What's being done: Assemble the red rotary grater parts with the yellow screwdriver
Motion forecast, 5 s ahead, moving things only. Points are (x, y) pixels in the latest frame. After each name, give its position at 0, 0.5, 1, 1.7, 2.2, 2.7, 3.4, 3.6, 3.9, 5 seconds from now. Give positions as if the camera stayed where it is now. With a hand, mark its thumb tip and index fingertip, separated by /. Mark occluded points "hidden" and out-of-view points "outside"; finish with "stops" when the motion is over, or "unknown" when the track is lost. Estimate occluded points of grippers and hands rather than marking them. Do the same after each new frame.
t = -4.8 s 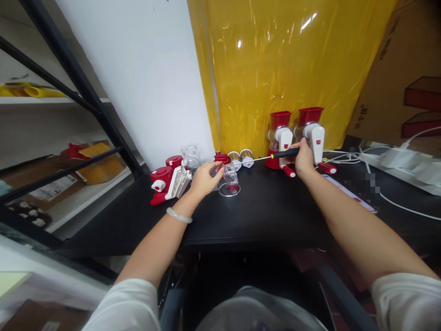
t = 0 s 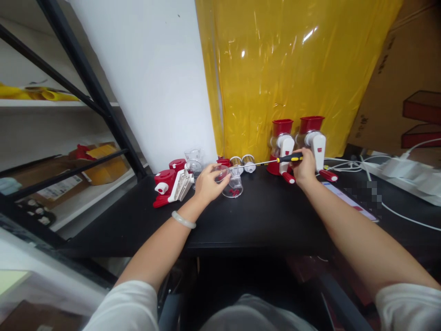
right hand: (302, 145)/(298, 154) (296, 147)/(298, 151) (295, 145)/(296, 152) (291, 149)/(293, 153) stops

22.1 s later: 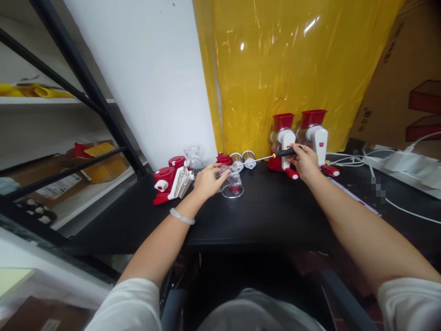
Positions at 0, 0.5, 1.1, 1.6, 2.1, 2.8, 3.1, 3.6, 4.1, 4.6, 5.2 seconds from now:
right hand: (291, 144)/(294, 146) (296, 145)/(296, 148) (294, 148)/(295, 149) (292, 146)/(294, 151) (293, 148)/(296, 149) (291, 147)/(295, 148) (292, 147)/(295, 148) (291, 148)/(293, 149) (293, 151)/(294, 147) (292, 156)/(294, 147) (289, 148)/(292, 149)

